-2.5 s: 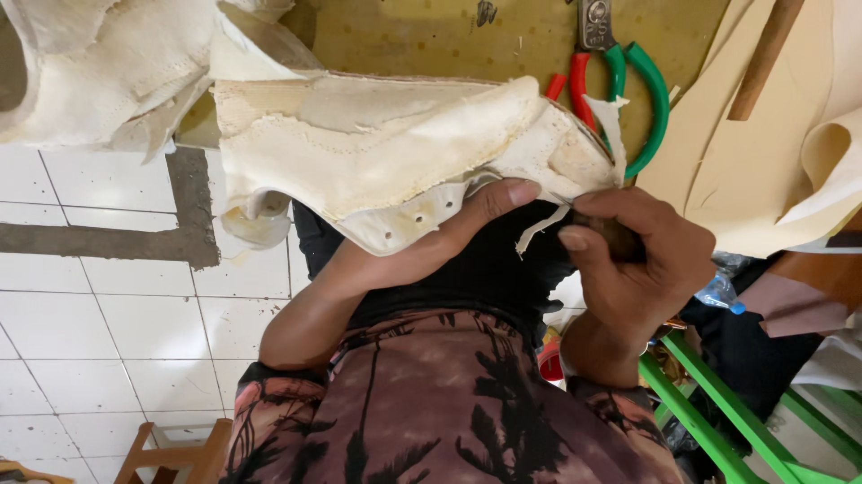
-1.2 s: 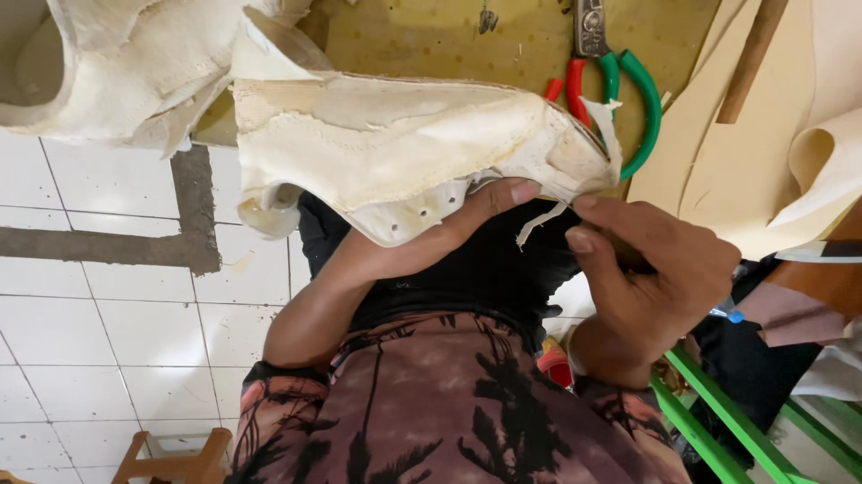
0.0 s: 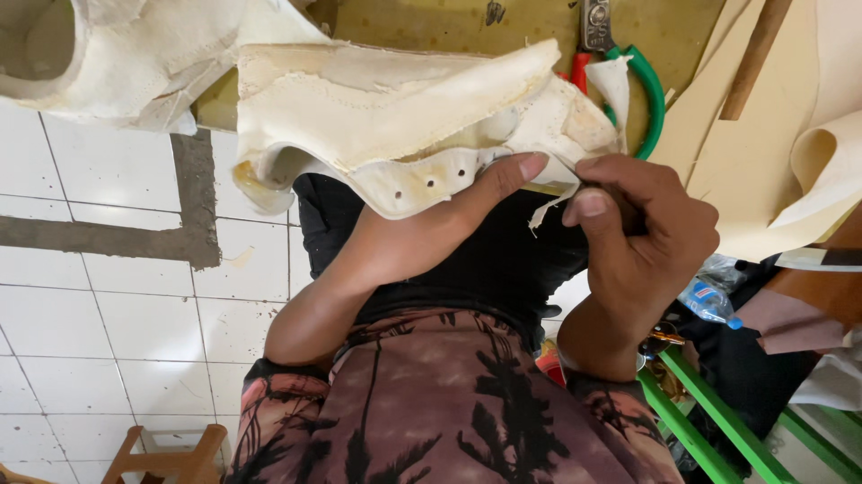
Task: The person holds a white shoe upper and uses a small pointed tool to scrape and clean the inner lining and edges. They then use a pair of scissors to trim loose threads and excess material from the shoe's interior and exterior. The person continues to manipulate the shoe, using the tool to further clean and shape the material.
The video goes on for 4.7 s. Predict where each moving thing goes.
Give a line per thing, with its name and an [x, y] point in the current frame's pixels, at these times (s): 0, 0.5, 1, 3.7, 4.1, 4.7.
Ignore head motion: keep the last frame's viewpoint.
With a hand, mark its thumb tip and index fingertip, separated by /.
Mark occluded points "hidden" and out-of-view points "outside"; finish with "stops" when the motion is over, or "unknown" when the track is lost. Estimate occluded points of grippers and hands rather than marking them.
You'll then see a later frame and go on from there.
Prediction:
white shoe upper with loose flaps: [411, 124] [409, 133] [424, 133] [403, 283] [372, 308] [402, 265]
wooden-handled awl: [613, 204] [621, 204] [593, 246] [657, 358] [655, 351] [654, 361]
left hand: [542, 175]/[547, 145] [483, 198]/[554, 190] [487, 179]/[570, 180] [578, 320]/[537, 249] [560, 298]/[554, 232] [578, 328]/[518, 238]
right hand: [591, 194]/[590, 178] [614, 208]/[612, 175] [573, 252]/[582, 210] [619, 350]/[637, 311] [625, 342]/[635, 311] [609, 346]/[636, 324]

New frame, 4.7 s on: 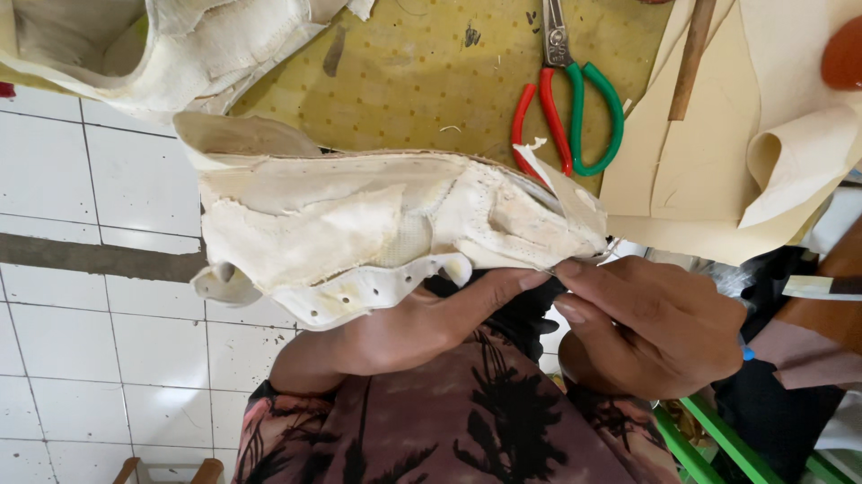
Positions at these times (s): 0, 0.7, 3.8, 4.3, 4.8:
white shoe upper with loose flaps: [384, 229] [345, 249] [371, 248] [347, 270] [381, 202]
wooden-handled awl: [599, 309] [619, 295] [611, 329] [606, 315] [639, 181]
left hand: [537, 289]/[481, 205] [500, 273]/[531, 233] [503, 281]/[549, 240] [457, 247]/[539, 243] [492, 239]/[496, 194]
right hand: [563, 302]/[582, 276] [584, 303]/[575, 272] [571, 329]/[572, 297] [596, 327]/[573, 290] [622, 168]/[618, 144]

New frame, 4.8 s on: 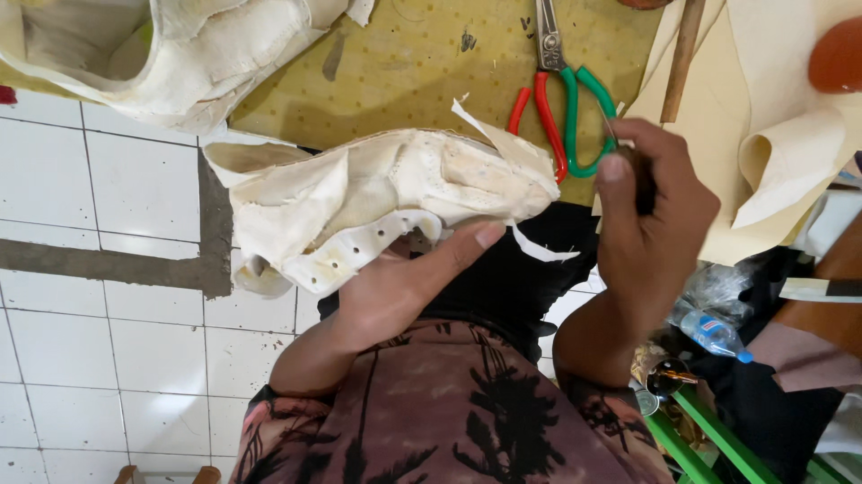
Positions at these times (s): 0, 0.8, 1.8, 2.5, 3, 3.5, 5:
white shoe upper with loose flaps: [384, 199] [395, 160] [432, 207] [469, 267] [525, 378] [470, 340] [526, 299]
wooden-handled awl: [637, 175] [638, 94] stops
red and green scissors: [554, 73] [547, 63] [561, 259] [587, 230] [531, 247] [858, 125] [614, 337]
left hand: [494, 235]/[497, 192] [407, 163]/[432, 134] [414, 245]/[417, 251] outside/[467, 392] outside/[466, 394] [396, 401]/[385, 381] [451, 403]/[418, 404]
right hand: [620, 164]/[615, 141] [601, 89]/[604, 60] [499, 281]/[534, 245] [531, 274]/[549, 229] [515, 288]/[483, 247] [771, 176]/[679, 122] [601, 336]/[624, 304]

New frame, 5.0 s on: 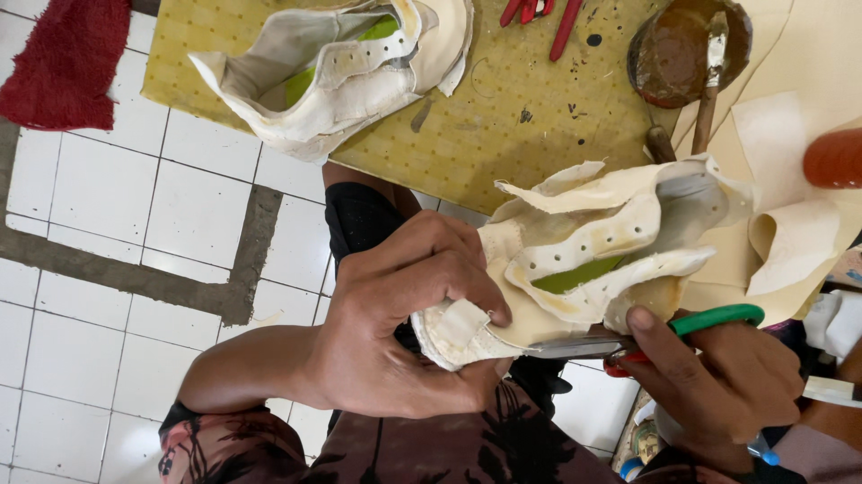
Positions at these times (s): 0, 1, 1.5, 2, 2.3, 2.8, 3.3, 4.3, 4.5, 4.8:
white shoe upper with loose flaps: [579, 262] [572, 271] [566, 273] [567, 268] [567, 270] [570, 270] [573, 277] [593, 287] [597, 285] [600, 288]
red and green scissors: [633, 347] [629, 356] [629, 357] [625, 352] [628, 353] [631, 352] [634, 357] [637, 372] stops
left hand: [514, 344]/[500, 326] [504, 358]/[495, 339] [496, 359]/[492, 342] [500, 349]/[491, 333] [501, 358]/[494, 336] [507, 357]/[496, 334] [503, 359]/[499, 343] [524, 382]/[513, 359] [509, 454]/[517, 360] [532, 412]/[519, 359]
right hand: [620, 358]/[641, 323] [612, 370]/[639, 330] [612, 361]/[637, 330] [607, 355]/[639, 329] [607, 363]/[641, 325] [633, 360]/[651, 322] [628, 363]/[651, 331] [622, 374]/[652, 338] [634, 382]/[652, 345] [621, 368]/[652, 341]

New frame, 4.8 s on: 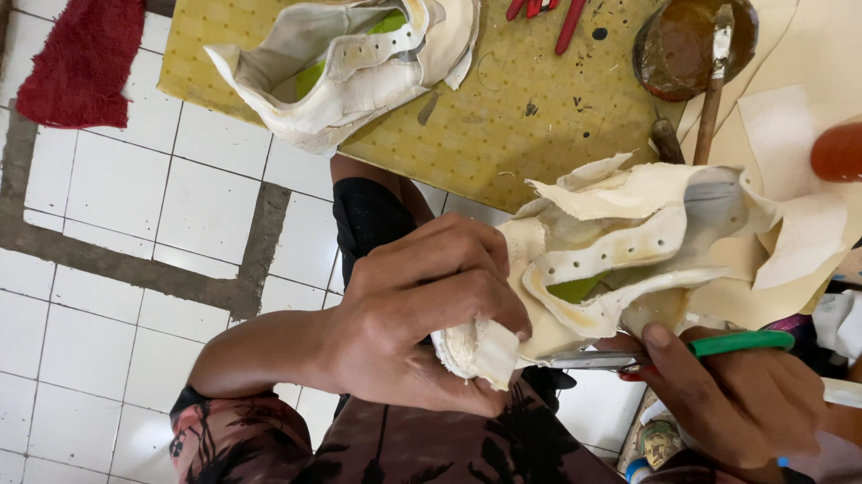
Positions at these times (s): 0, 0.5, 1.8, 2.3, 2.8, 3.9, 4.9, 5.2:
white shoe upper with loose flaps: [598, 265] [600, 259] [609, 258] [613, 248] [620, 249] [643, 243] [646, 253] [647, 249]
left hand: [532, 384]/[519, 335] [511, 414]/[525, 331] [512, 420]/[531, 343] [519, 415]/[535, 339] [530, 404]/[543, 340] [528, 391]/[539, 347] [531, 405]/[542, 353] [529, 403]/[542, 351]
right hand: [622, 354]/[653, 327] [625, 356]/[656, 329] [646, 378]/[650, 338] [638, 378]/[653, 340] [633, 382]/[651, 339] [627, 391]/[657, 328] [646, 374]/[657, 333] [650, 382]/[656, 332]

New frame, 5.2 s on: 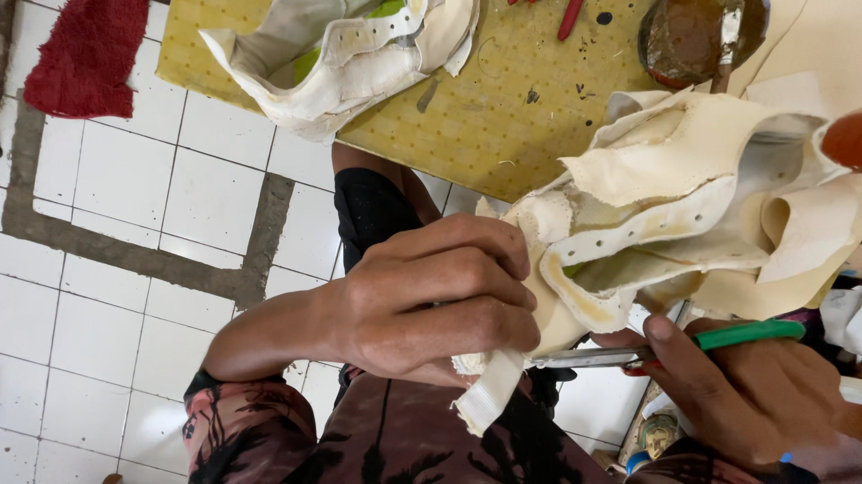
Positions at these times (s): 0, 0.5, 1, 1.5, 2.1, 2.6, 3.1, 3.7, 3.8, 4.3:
white shoe upper with loose flaps: [640, 234] [633, 230] [641, 234] [638, 232] [641, 219] [627, 212] [620, 206] [601, 242] [601, 248] [600, 251]
red and green scissors: [642, 356] [646, 355] [646, 357] [644, 355] [673, 352] [677, 299] [653, 337] [668, 354] stops
left hand: [514, 389]/[533, 339] [518, 372]/[525, 334] [525, 387]/[532, 339] [533, 371]/[531, 336] [536, 363]/[527, 325] [512, 318]/[511, 292] [510, 323]/[520, 294] [499, 367]/[519, 331] [501, 367]/[518, 335] [502, 370]/[516, 339]
right hand: [647, 374]/[654, 323] [645, 373]/[661, 325] [642, 435]/[658, 323] [641, 367]/[655, 325] [631, 349]/[689, 328] [608, 303]/[721, 254] [520, 294]/[539, 268] [676, 381]/[681, 321] stops

